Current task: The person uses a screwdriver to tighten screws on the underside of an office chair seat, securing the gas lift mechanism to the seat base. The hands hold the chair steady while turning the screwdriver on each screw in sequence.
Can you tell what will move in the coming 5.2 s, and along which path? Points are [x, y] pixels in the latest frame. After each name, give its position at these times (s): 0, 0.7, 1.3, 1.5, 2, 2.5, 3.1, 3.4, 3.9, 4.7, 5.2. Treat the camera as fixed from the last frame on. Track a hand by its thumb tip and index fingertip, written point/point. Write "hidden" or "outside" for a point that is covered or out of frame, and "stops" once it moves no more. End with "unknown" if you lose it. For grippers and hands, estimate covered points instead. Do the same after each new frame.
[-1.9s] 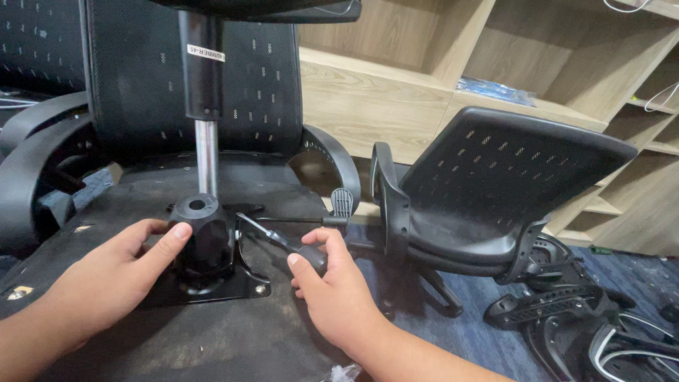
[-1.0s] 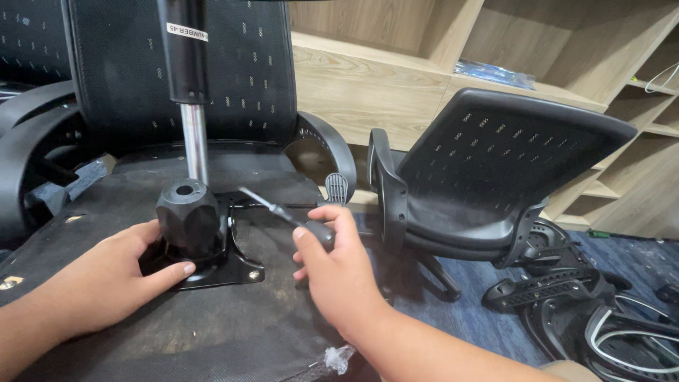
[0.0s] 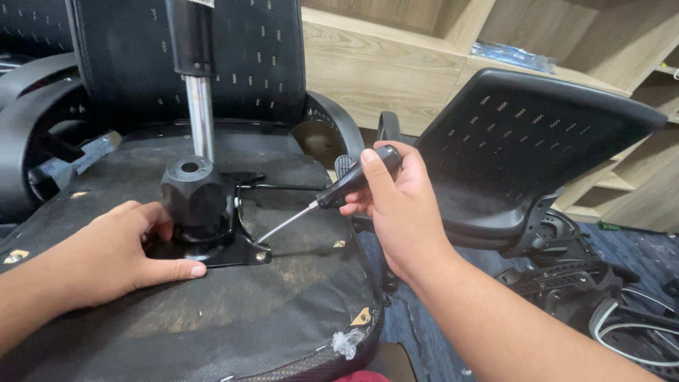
black-handled screwdriver: [331, 196] [331, 198] [322, 204] [321, 203] [319, 207] [311, 213] [289, 194] stops
left hand: [206, 273]/[164, 242] [191, 241]/[129, 235] [198, 247]/[175, 230] [196, 243]/[173, 230] [198, 238]/[181, 228] [196, 231]/[182, 229] [196, 232]/[185, 230] [202, 241]/[181, 253] [248, 261]/[265, 227] [254, 278]/[265, 235] [253, 279]/[264, 236]
right hand: [368, 155]/[370, 148] [359, 155]/[368, 141] [350, 167]/[357, 141] [351, 169]/[357, 142] [348, 176]/[353, 148] [351, 152]/[341, 171] [306, 148]/[295, 142] [268, 143]/[284, 147] [267, 156]/[286, 150] [271, 152]/[296, 139] [275, 151]/[293, 142]

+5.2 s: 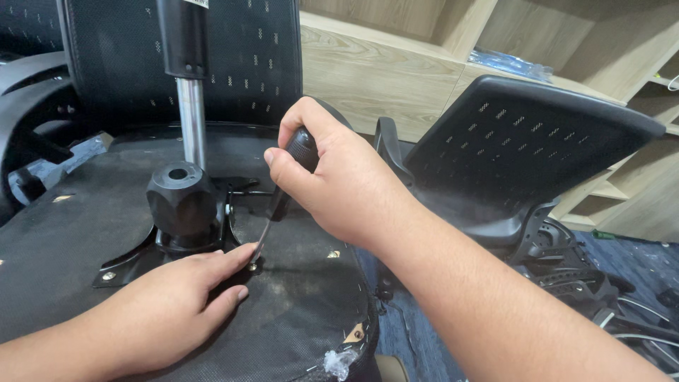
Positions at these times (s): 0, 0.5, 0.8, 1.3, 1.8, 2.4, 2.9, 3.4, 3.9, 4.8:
black-handled screwdriver: [279, 204] [276, 205] [271, 211] [268, 214] [287, 199] [291, 204] [285, 211] [281, 207] stops
left hand: [244, 293]/[256, 247] [243, 293]/[255, 248] [246, 294]/[256, 249] [244, 291]/[256, 248] [232, 286]/[235, 264] [229, 294]/[231, 277] [229, 291]/[229, 255] [242, 280]/[267, 249] [242, 281]/[265, 253] [240, 287]/[262, 250]
right hand: [268, 161]/[288, 152] [261, 158]/[273, 136] [261, 168]/[272, 154] [261, 177]/[279, 146] [305, 165]/[313, 128] [304, 167]/[314, 134] [290, 175]/[297, 138] [271, 157]/[288, 150] [273, 159]/[287, 151] [264, 167]/[272, 155]

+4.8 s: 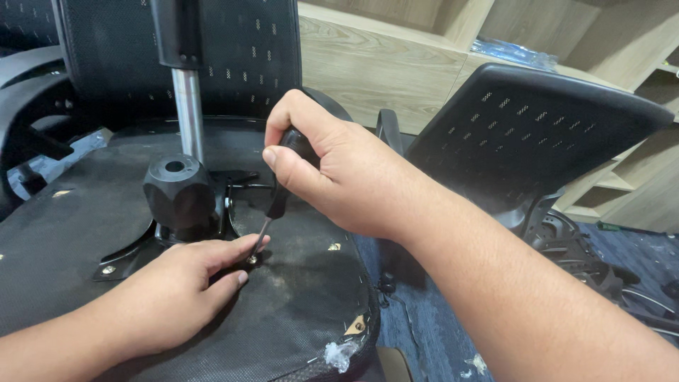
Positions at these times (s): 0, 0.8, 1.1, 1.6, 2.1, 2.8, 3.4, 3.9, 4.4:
black-handled screwdriver: [278, 201] [283, 202] [274, 193] [263, 178] [278, 188] [273, 193] stops
right hand: [264, 156]/[272, 145] [270, 148]/[294, 140] [257, 142]/[275, 131] [246, 137]/[254, 114] [263, 136]/[279, 128] [258, 149]/[284, 130] [257, 154]/[282, 142] [256, 149]/[282, 129] [258, 149]/[277, 128]

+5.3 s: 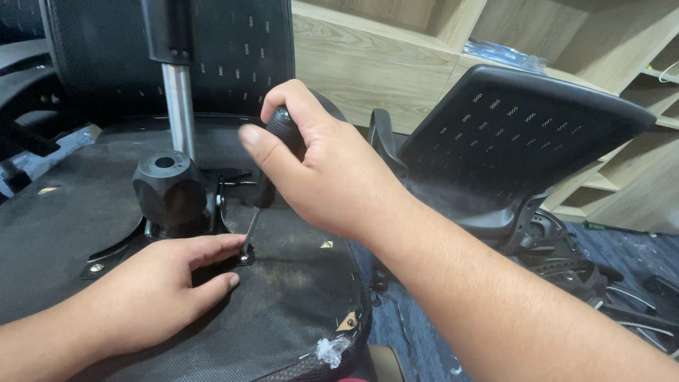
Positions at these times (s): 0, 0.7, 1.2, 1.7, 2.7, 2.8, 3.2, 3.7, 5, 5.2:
right hand: [253, 143]/[270, 124] [256, 145]/[266, 121] [259, 147]/[263, 122] [271, 160]/[270, 122] [258, 147]/[279, 138] [265, 151]/[280, 140] [245, 150]/[271, 131] [256, 145]/[283, 132] [265, 128]/[267, 131] [268, 145]/[273, 135]

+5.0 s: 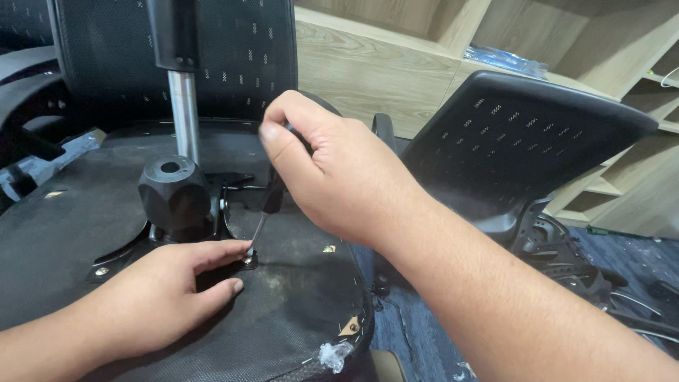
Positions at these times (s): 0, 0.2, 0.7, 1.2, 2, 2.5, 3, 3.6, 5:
black-handled screwdriver: [273, 194] [272, 197] [272, 195] [270, 196] [274, 196] [269, 197] [273, 195] [272, 196] [313, 176]
left hand: [241, 285]/[252, 247] [239, 287]/[244, 252] [241, 286]/[245, 251] [239, 283]/[251, 249] [239, 287]/[245, 253] [242, 285]/[245, 253] [243, 285]/[250, 251] [237, 289]/[245, 254] [244, 268]/[254, 254]
right hand: [268, 133]/[269, 136] [270, 150]/[275, 139] [270, 153]/[271, 122] [267, 157]/[270, 111] [265, 156]/[283, 144] [266, 161]/[281, 146] [267, 154]/[287, 138] [268, 160]/[279, 141] [331, 117]/[319, 103]

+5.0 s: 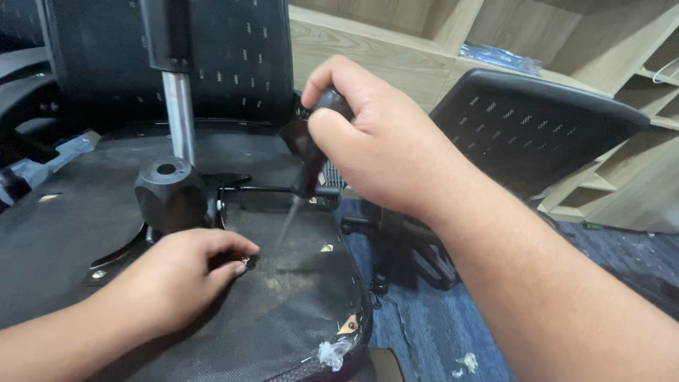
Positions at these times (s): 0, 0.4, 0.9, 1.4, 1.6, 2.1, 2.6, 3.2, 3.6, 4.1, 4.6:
black-handled screwdriver: [307, 177] [317, 193] [308, 187] [310, 186] [312, 188] [311, 188] [307, 189] [298, 182] [293, 184] stops
left hand: [241, 269]/[251, 255] [247, 271]/[245, 265] [248, 266]/[245, 265] [249, 264]/[243, 260] [240, 269]/[240, 253] [246, 267]/[243, 265] [249, 266]/[239, 264] [237, 264]/[232, 264] stops
right hand: [323, 120]/[312, 105] [326, 141]/[314, 132] [321, 140]/[315, 115] [323, 137]/[315, 115] [325, 137]/[318, 115] [324, 138]/[317, 116] [319, 140]/[312, 119] [312, 157]/[312, 120] [306, 157]/[312, 126] [300, 156]/[308, 131] [292, 152]/[308, 132]

